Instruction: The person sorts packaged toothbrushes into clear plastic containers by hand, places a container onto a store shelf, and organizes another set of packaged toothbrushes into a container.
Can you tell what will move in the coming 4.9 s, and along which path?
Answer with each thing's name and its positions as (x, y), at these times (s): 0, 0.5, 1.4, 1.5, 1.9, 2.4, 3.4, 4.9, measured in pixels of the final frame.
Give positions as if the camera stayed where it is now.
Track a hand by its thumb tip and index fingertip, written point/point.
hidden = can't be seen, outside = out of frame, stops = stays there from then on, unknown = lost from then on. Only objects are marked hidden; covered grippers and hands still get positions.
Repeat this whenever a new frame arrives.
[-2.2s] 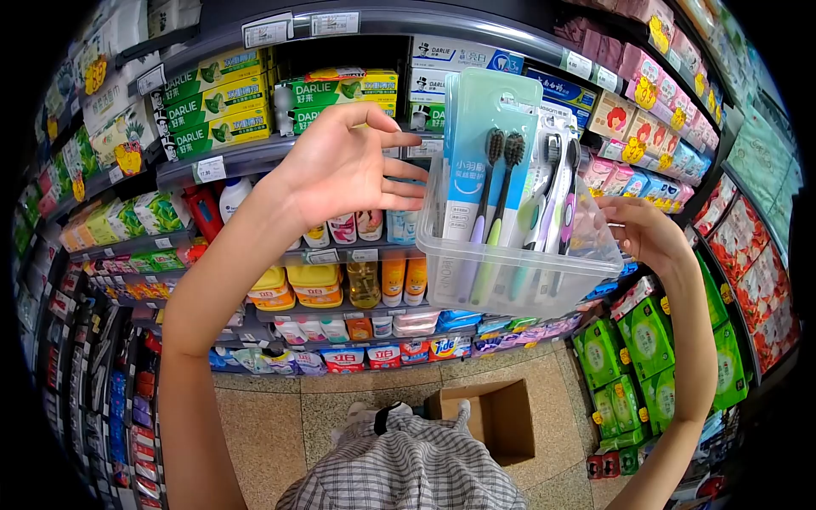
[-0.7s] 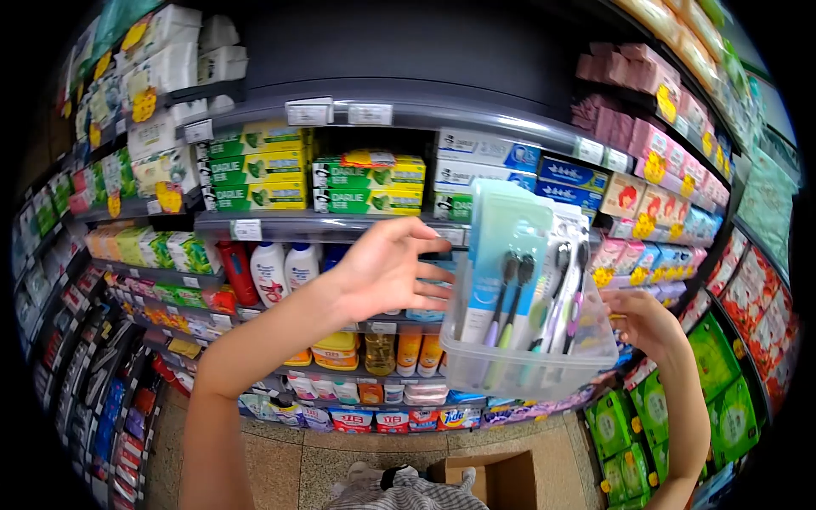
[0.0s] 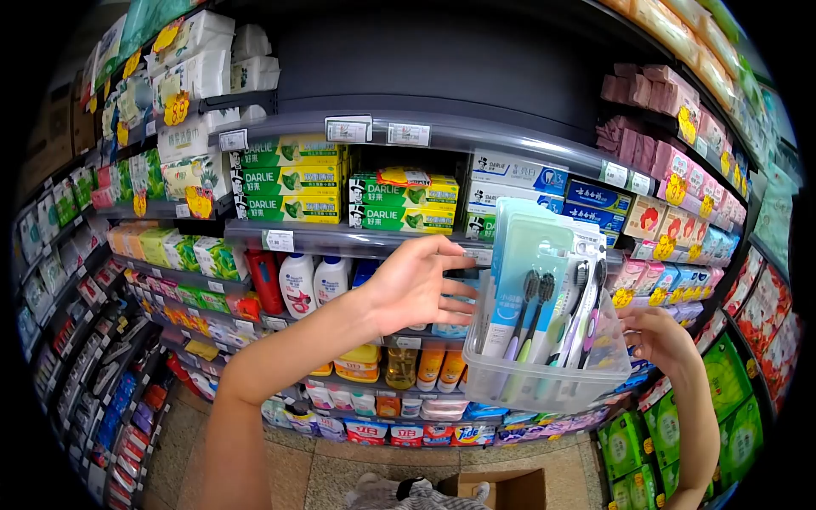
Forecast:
clear plastic bin of blue and white toothbrush packs: (546, 347) (535, 348) (496, 352) (494, 353) (500, 360) (526, 360) (583, 312) (592, 115)
left hand: (457, 246)/(483, 269) (441, 245)/(469, 264) (386, 251)/(418, 266) (383, 253)/(416, 267) (374, 259)/(418, 273) (413, 254)/(451, 274) (452, 189)/(502, 222) outside/(482, 38)
right hand: (631, 318)/(617, 316) (623, 313)/(610, 310) (596, 307)/(578, 303) (595, 309)/(577, 305) (597, 318)/(578, 302) (606, 337)/(591, 313) (640, 279)/(620, 259) (640, 81)/(628, 81)

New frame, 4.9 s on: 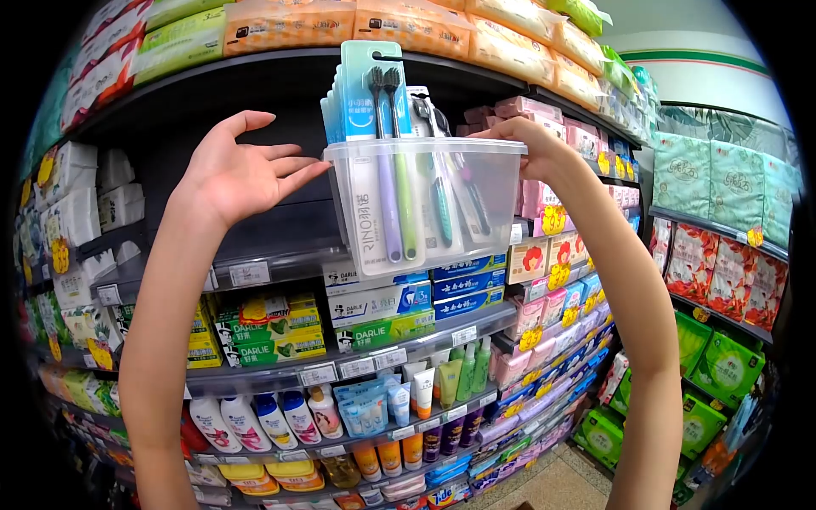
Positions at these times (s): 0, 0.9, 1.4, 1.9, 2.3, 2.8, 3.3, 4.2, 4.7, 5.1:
clear plastic bin of blue and white toothbrush packs: (427, 201) (404, 187) (393, 195) (392, 194) (391, 194) (394, 193) (398, 195) (395, 184) (402, 178) (409, 176)
left hand: (270, 118)/(295, 151) (265, 111)/(289, 142) (269, 121)/(288, 151) (282, 119)/(288, 135) (330, 150)/(300, 139) (348, 148)/(326, 152) (346, 149)/(326, 153) (277, 243)/(271, 216) (314, 463)/(300, 449) (308, 455)/(289, 454)
right hand: (482, 135)/(469, 140) (463, 132)/(463, 138) (452, 142)/(437, 146) (448, 142)/(437, 145) (449, 141)/(437, 146) (467, 126)/(458, 139) (464, 153)/(460, 147) (464, 142)/(462, 139) (478, 139)/(477, 131) (483, 138)/(483, 128)

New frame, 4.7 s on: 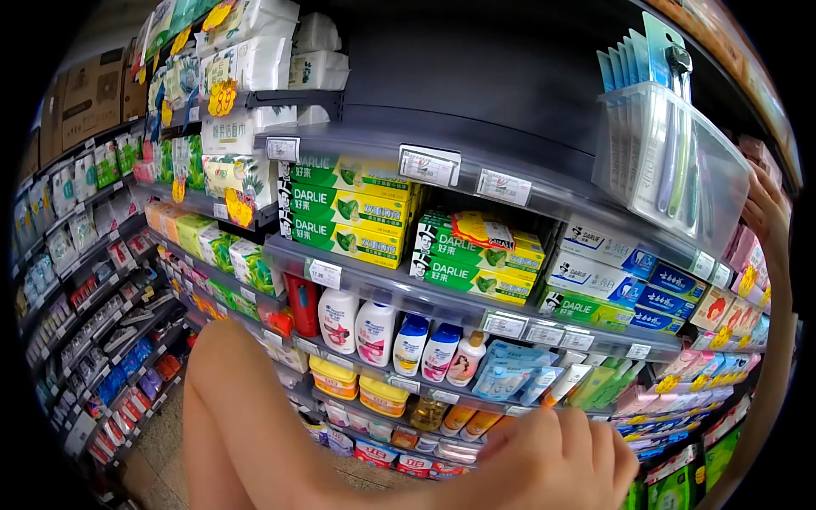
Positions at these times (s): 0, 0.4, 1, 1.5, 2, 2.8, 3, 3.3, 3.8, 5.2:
clear plastic bin of blue and white toothbrush packs: (669, 166) (674, 167) (679, 169) (683, 167) (665, 158) (612, 111) (576, 107) (532, 112) (523, 121) (528, 118)
left hand: (552, 468)/(558, 451) (560, 460)/(546, 457) (489, 378)/(525, 351) (473, 415)/(504, 405) (648, 128)/(606, 70) (578, 57)/(549, 44) (533, 59)/(512, 48) (487, 73)/(470, 57) (474, 84)/(461, 63) (404, 435)/(396, 391)
right hand: (749, 172)/(743, 161) (751, 173)/(745, 160) (756, 183)/(753, 169) (760, 186)/(757, 170) (739, 158)/(732, 155) (690, 99)/(682, 104) (652, 88)/(648, 92) (605, 86)/(605, 89) (595, 97)/(597, 99) (590, 441)/(609, 419)

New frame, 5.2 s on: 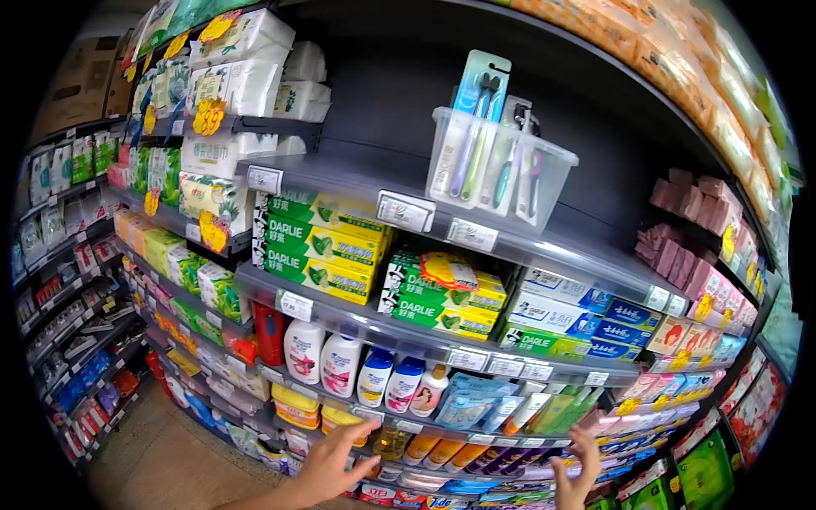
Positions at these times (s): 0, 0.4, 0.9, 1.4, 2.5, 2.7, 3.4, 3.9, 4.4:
left hand: (379, 460)/(370, 419) (385, 481)/(397, 442) (347, 464)/(368, 431) outside outside outside outside outside outside
right hand: (555, 459)/(572, 438) outside/(557, 503) outside unknown

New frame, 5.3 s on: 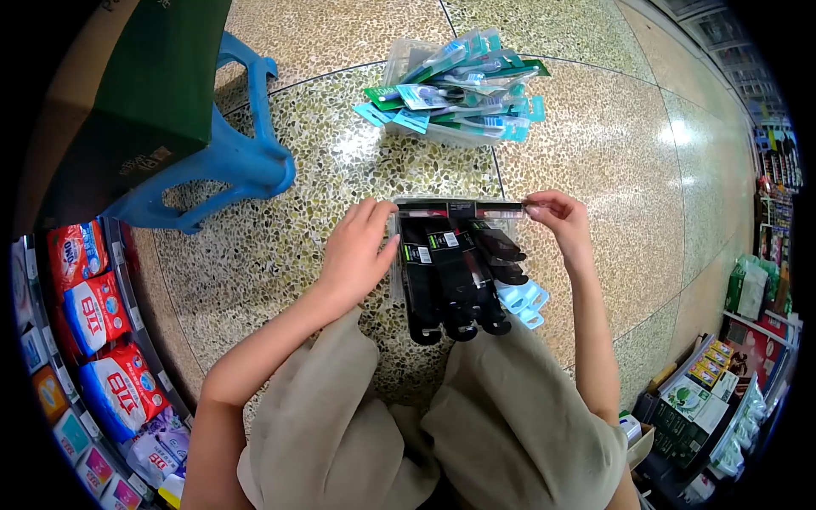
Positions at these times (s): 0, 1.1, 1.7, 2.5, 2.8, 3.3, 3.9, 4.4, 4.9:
red and black toothbrush pack: (459, 209) (412, 173) (408, 186) (407, 188) (406, 188) (402, 184) (400, 180) (418, 206) (417, 199)
red and black toothbrush pack: (420, 283) (420, 283) (420, 283) (420, 283) (420, 283) (420, 283) (419, 278) (423, 256) (423, 234)
left hand: (394, 239)/(391, 214) (398, 136)/(394, 130) (395, 138)/(372, 112) (391, 135)/(368, 104) (391, 134)/(365, 104) (397, 135)/(366, 102) (405, 159)/(378, 121) (416, 212)/(410, 174) (413, 202)/(417, 167)
right hand: (530, 211)/(528, 194) (489, 168)/(481, 158) (452, 191)/(447, 166) (454, 194)/(448, 171) (454, 195)/(447, 173) (427, 339)/(423, 315) (439, 339)/(408, 315) (435, 300)/(414, 276) (429, 235)/(417, 207)

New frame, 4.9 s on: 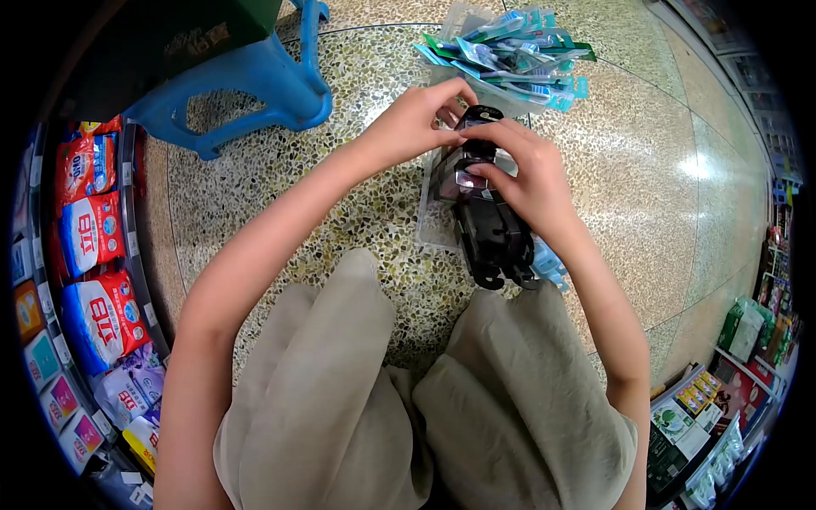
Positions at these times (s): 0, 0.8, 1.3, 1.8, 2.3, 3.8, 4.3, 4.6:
red and black toothbrush pack: (469, 131) (479, 134) (471, 131) (493, 119) stops
red and black toothbrush pack: (464, 175) (470, 170) (463, 152) (473, 153) (481, 141) (479, 133) (479, 133) hidden
red and black toothbrush pack: hidden hidden (460, 194) (461, 202) (465, 179) (469, 174) (469, 174) hidden
red and black toothbrush pack: (482, 236) (482, 236) (482, 236) (482, 236) (482, 236) (515, 157) (519, 150) (517, 129)
red and black toothbrush pack: hidden hidden hidden hidden hidden (486, 227) (506, 220) (501, 182)
left hand: (461, 139)/(471, 105) (475, 134)/(473, 123) (471, 125)/(462, 118) (450, 169)/(459, 155) (475, 131)/(473, 114) (479, 288)/(501, 271) (499, 222)/(505, 213) (493, 177)/(505, 163)
right hand: (476, 168)/(471, 135) (491, 161)/(495, 155) (489, 172)/(491, 163) (485, 212)/(484, 200) (499, 164)/(500, 152) (520, 141)/(527, 139) (516, 128)/(524, 123) (509, 117)/(516, 112)

